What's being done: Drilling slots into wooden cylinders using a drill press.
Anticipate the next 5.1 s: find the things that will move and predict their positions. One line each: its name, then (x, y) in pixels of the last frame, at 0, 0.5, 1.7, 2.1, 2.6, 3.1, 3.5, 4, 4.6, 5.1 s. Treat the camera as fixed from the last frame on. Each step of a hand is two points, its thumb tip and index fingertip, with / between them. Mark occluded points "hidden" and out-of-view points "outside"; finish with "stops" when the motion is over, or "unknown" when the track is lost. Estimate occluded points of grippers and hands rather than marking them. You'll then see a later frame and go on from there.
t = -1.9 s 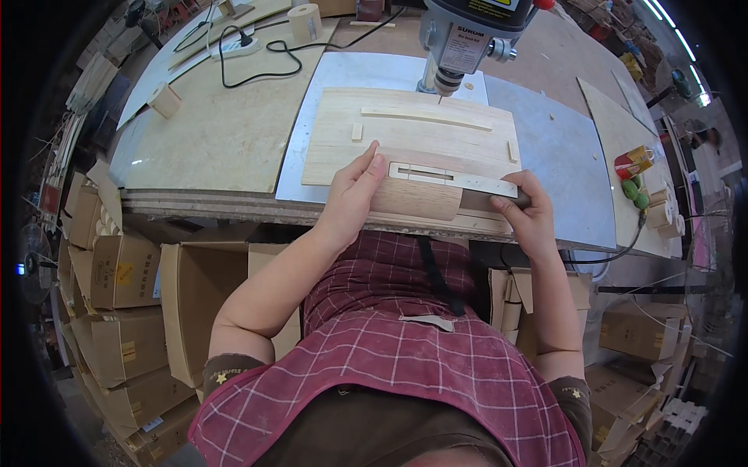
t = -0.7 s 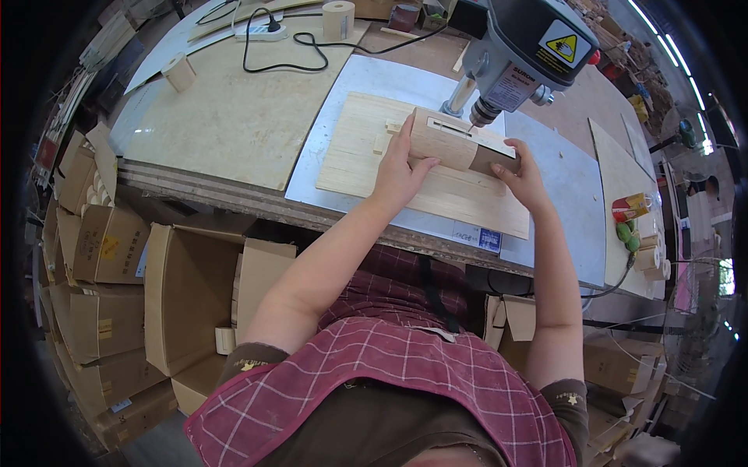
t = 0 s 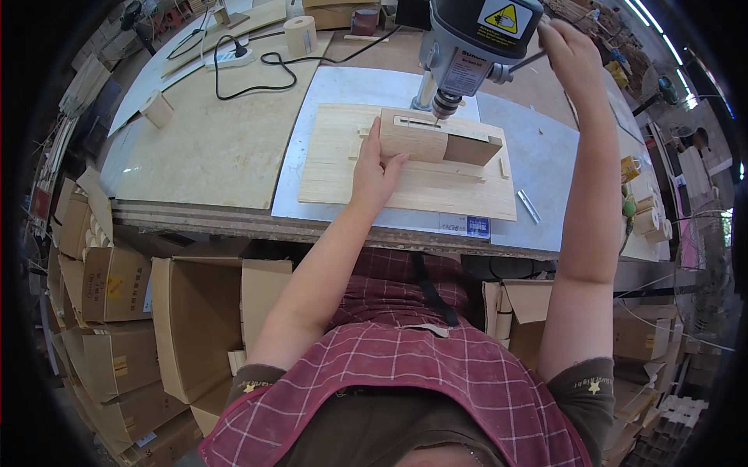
grooved wooden cylinder: (413, 137) (408, 137) (432, 140) (434, 141) (433, 140) (433, 140) (430, 145) (414, 208) (393, 315) (388, 321)
wooden jig with slotted guide: (460, 146) (456, 146) (476, 151) (478, 151) (470, 148) (479, 151) (477, 152) (467, 223) (470, 331) (466, 336)
drill press feed lever with red knob: (529, 61) (508, 97) (521, 60) (509, 93) (498, 105) (513, 47) (522, 35) hidden hidden hidden
left hand: (404, 156)/(376, 120) (400, 157)/(370, 120) (424, 159)/(394, 118) (425, 158)/(396, 118) (423, 158)/(396, 117) (424, 158)/(396, 119) (418, 170)/(392, 122) (382, 231)/(384, 166) (348, 349)/(358, 284) (345, 355)/(353, 298)
right hand: (538, 26)/(540, 28) (508, 117)/(507, 126) (534, 25)/(535, 34) (512, 115)/(510, 123) (485, 133)/(486, 130) (520, 2)/(532, 15) (501, 107)/(508, 95) (491, 207)/(495, 197) (497, 324)/(505, 307) (495, 332)/(504, 308)

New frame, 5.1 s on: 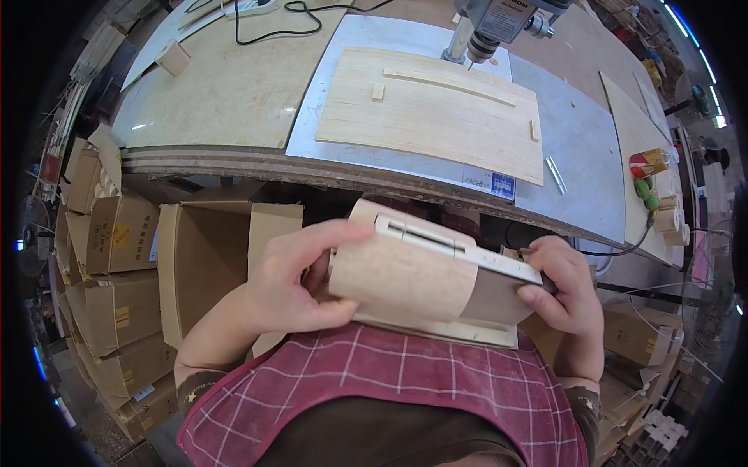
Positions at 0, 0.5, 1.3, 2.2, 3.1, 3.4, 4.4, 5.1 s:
grooved wooden cylinder: (404, 266) (414, 275) (342, 195) (239, 251) (244, 302) (262, 297) hidden hidden
wooden jig with slotted guide: (486, 297) (486, 303) (473, 252) (469, 233) (467, 181) (467, 180) (469, 184) (514, 162)
left hand: (352, 301)/(369, 234) (368, 313)/(388, 245) (303, 175)/(315, 168) (208, 231)/(249, 202) (233, 310)/(234, 309) (256, 306)/(247, 309) (216, 249)/(211, 244) (269, 207)/(265, 193)
right hand: (517, 296)/(529, 270) (489, 284)/(521, 277) (517, 265)/(544, 251) (524, 251)/(535, 229) (519, 180)/(522, 166) (522, 183)/(526, 169) (525, 191)/(530, 174) (555, 170)/(558, 154)

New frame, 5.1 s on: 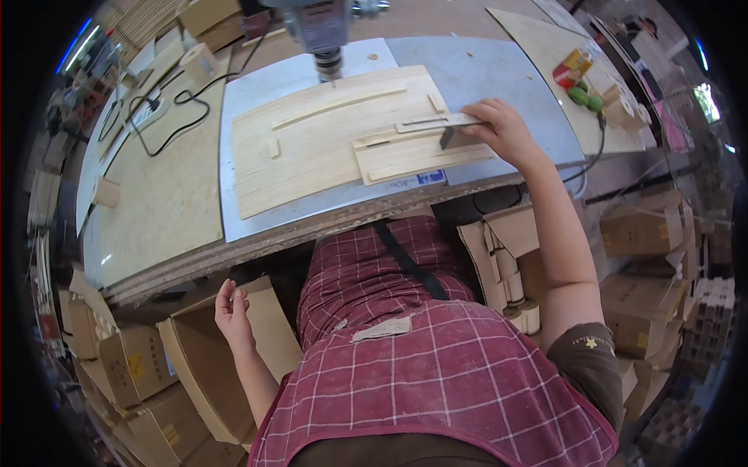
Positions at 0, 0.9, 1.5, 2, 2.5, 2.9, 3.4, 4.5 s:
wooden jig with slotted guide: (425, 145) (430, 139) (430, 139) (430, 139) (430, 139) (430, 139) (435, 140) (398, 118)
grooved wooden cylinder: hidden (513, 324) (497, 327) (496, 254) (400, 272) (389, 270) (355, 160) (343, 124)
left hand: (238, 291)/(230, 280) (238, 258)/(230, 246) (264, 248)/(256, 229) (456, 302)/(480, 252) (401, 306)/(408, 249) (377, 290)/(374, 229) (335, 174)/(304, 138) (341, 151)/(298, 127)
right hand: (471, 129)/(467, 112) (509, 314)/(509, 311) (490, 330)/(496, 321) (513, 288)/(512, 245) (421, 287)/(384, 217) (401, 267)/(384, 222) (468, 130)/(476, 104) (411, 113)/(425, 89)

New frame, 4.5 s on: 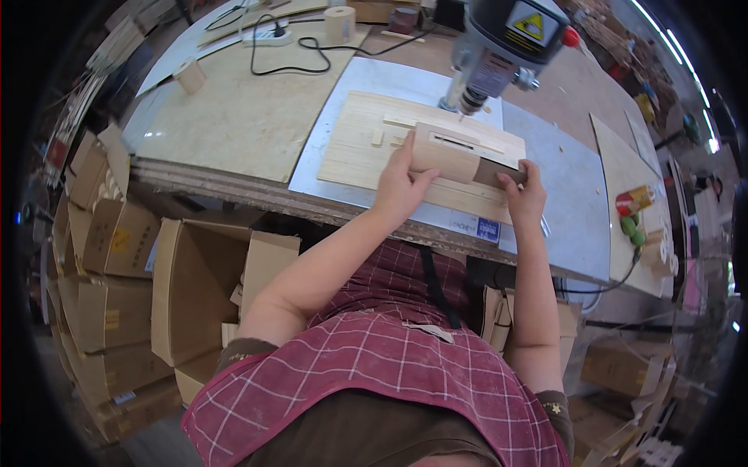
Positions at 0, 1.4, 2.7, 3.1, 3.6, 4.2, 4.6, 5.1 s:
wooden jig with slotted guide: (486, 173) (485, 156) (486, 153) (480, 151) (501, 162) stops
grooved wooden cylinder: (445, 153) (440, 134) (439, 134) (435, 132) (461, 142) stops
drill press feed lever with red knob: (565, 41) (575, 50) (540, 115) (547, 93) (558, 79) (530, 112) (527, 117) (542, 67)
left hand: (435, 174)/(410, 133) (436, 156)/(406, 114) (438, 154)/(409, 108) (431, 154)/(401, 115) (450, 160)/(426, 120) (445, 160)/(422, 120) stops
right hand: (500, 175)/(520, 162) (565, 9)/(560, 26) (523, 136)/(521, 132) (563, 89)/(562, 100) (584, 45)/(577, 62) (524, 134)/(523, 133) (508, 142)/(513, 136) (569, 20)/(569, 32)

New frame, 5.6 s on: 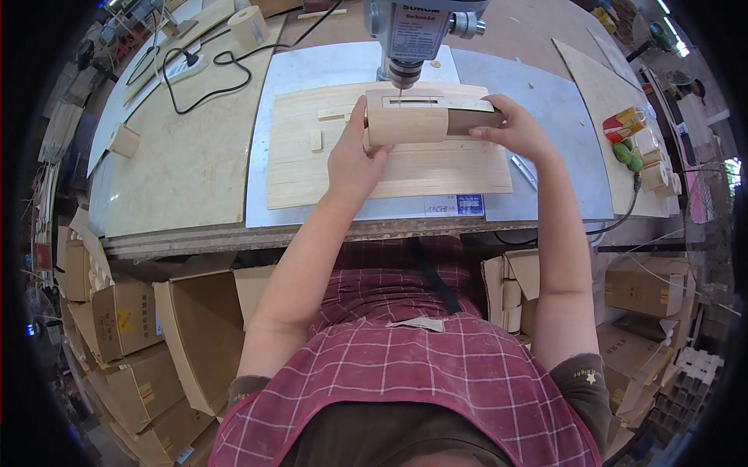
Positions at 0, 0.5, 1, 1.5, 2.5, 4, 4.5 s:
wooden jig with slotted guide: (460, 121) (456, 227) (436, 231) (456, 193) (442, 118) stops
grooved wooden cylinder: (407, 118) (357, 224) (341, 236) (390, 184) (389, 110) (381, 114) (384, 114)
left hand: (387, 147)/(356, 99) (328, 257)/(310, 189) (311, 219)/(298, 198) (371, 207)/(343, 151) (379, 134)/(340, 103) stops
right hand: (477, 122)/(480, 102) (520, 209)/(517, 191) (502, 223)/(501, 201) (483, 188)/(486, 168) (458, 117)/(467, 96) (491, 86)/(487, 94) (477, 93)/(478, 98)

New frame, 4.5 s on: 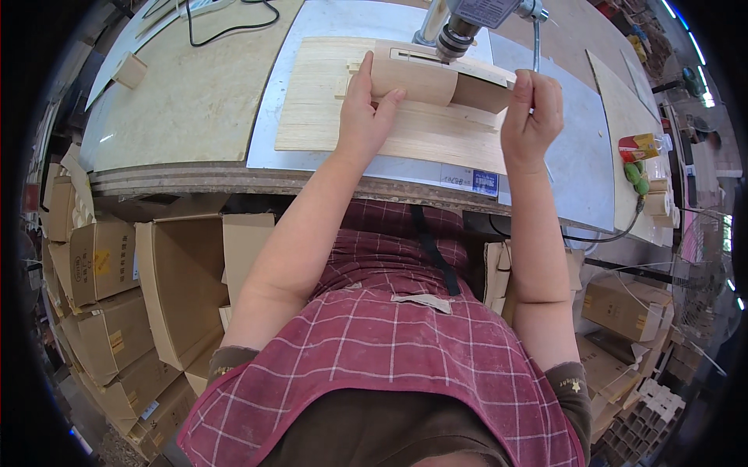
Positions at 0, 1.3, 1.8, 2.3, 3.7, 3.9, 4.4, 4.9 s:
wooden jig with slotted guide: (471, 92) (494, 99) (486, 93) (496, 98) (494, 172) (478, 157) (466, 164) (478, 126)
grooved wooden cylinder: (414, 76) (442, 81) (442, 79) (443, 80) (314, 134) (335, 142) (390, 152) (419, 102)
drill press feed lever with red knob: (536, 47) (545, 36) (528, 47) (563, 7) hidden hidden hidden outside
left hand: (402, 95)/(369, 59) (422, 98)/(398, 58) (423, 98)/(398, 57) (423, 98)/(400, 57) (289, 144)/(267, 106) (300, 120)/(293, 105) (354, 109)/(353, 108) (409, 114)/(388, 64)
right hand: (520, 73)/(519, 79) (552, 60)/(544, 72) (506, 76)/(510, 72) outside (555, 190)/(559, 176) (534, 179)/(540, 166) (502, 169)/(509, 152) (493, 129)/(499, 115)

